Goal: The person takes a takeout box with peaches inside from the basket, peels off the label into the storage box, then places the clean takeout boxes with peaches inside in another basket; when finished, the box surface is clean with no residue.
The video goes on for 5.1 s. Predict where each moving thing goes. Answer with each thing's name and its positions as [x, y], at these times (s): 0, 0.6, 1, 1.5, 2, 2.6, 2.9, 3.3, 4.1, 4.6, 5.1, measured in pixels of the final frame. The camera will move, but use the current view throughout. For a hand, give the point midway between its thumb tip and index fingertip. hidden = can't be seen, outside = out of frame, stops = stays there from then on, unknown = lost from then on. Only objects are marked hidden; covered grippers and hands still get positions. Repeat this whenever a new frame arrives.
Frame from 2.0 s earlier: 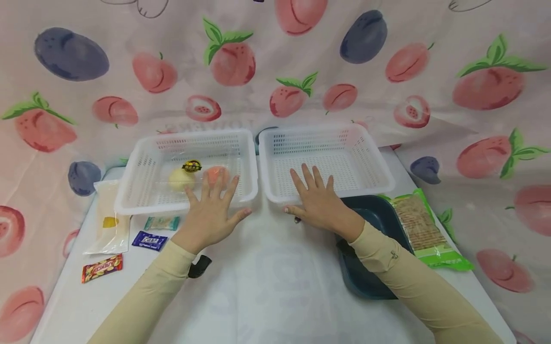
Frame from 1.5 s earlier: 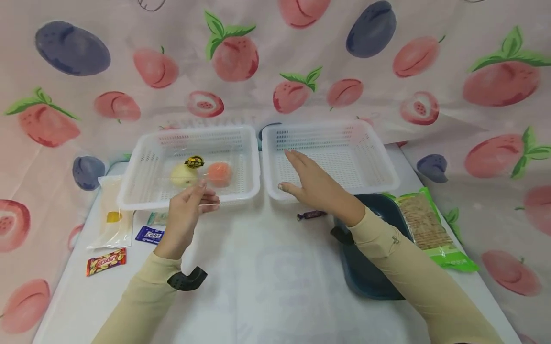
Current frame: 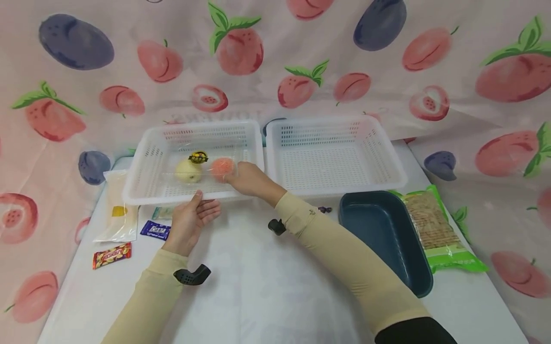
clear plastic takeout box with two peaches: [205, 161] [204, 162] [202, 162] [197, 162] [201, 156] [220, 149] [231, 156] [243, 173] [264, 213] [271, 227] [273, 235]
black and gold label sticker: [198, 157] [198, 157] [198, 157] [191, 159] [200, 150] [221, 141] [230, 148] [244, 167] [265, 209] [272, 222] [273, 232]
right hand: [231, 175] [228, 171] [228, 171] [230, 163] [242, 163] [270, 156] [282, 163] [297, 180] [318, 219] [325, 232] [323, 243]

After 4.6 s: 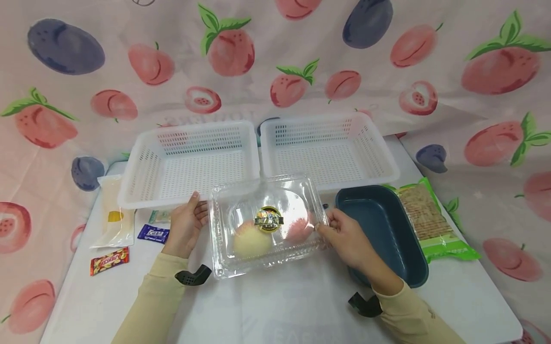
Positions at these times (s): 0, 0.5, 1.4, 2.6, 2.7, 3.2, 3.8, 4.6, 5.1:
clear plastic takeout box with two peaches: [268, 225] [271, 233] [273, 238] [275, 233] stops
black and gold label sticker: [269, 220] [270, 230] [271, 236] [272, 228] stops
left hand: [204, 196] [204, 196] [206, 196] [227, 209] [232, 214] [238, 221] [238, 227] stops
right hand: [321, 227] [320, 239] [319, 246] [327, 210] [325, 204] [293, 194] [273, 214] [280, 222] [281, 221]

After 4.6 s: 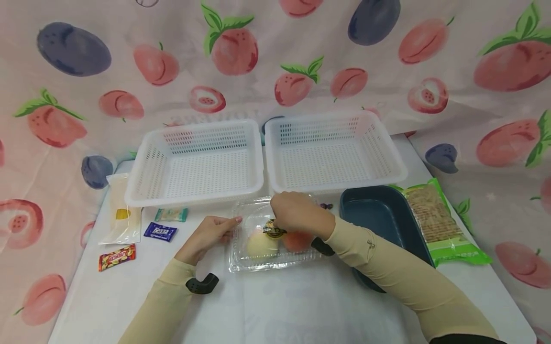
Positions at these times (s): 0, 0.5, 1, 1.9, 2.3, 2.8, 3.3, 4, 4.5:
black and gold label sticker: [273, 228] [273, 230] [273, 229] [297, 205] [331, 201] [351, 212] [359, 221] [362, 229] [360, 228]
right hand: [283, 222] [283, 221] [279, 221] [301, 198] [333, 196] [354, 205] [362, 215] [366, 224] [364, 220]

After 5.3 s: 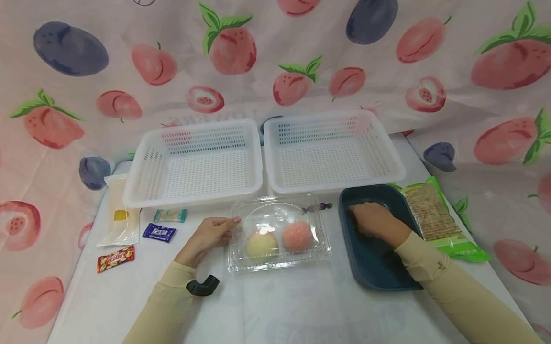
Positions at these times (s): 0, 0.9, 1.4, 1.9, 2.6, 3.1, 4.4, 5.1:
clear plastic takeout box with two peaches: [278, 232] [278, 232] [278, 232] [278, 232] [278, 232] [278, 233] [281, 235] [282, 243]
right hand: [356, 221] [356, 214] [342, 201] [382, 125] [395, 155] [395, 158] stops

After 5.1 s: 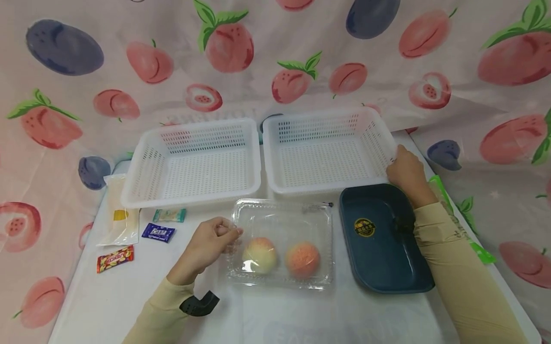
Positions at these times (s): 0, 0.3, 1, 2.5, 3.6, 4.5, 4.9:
clear plastic takeout box with two peaches: [281, 245] [283, 222] [284, 168] [313, 147] [320, 158] stops
left hand: [239, 232] [237, 215] [235, 171] [272, 145] [285, 150] stops

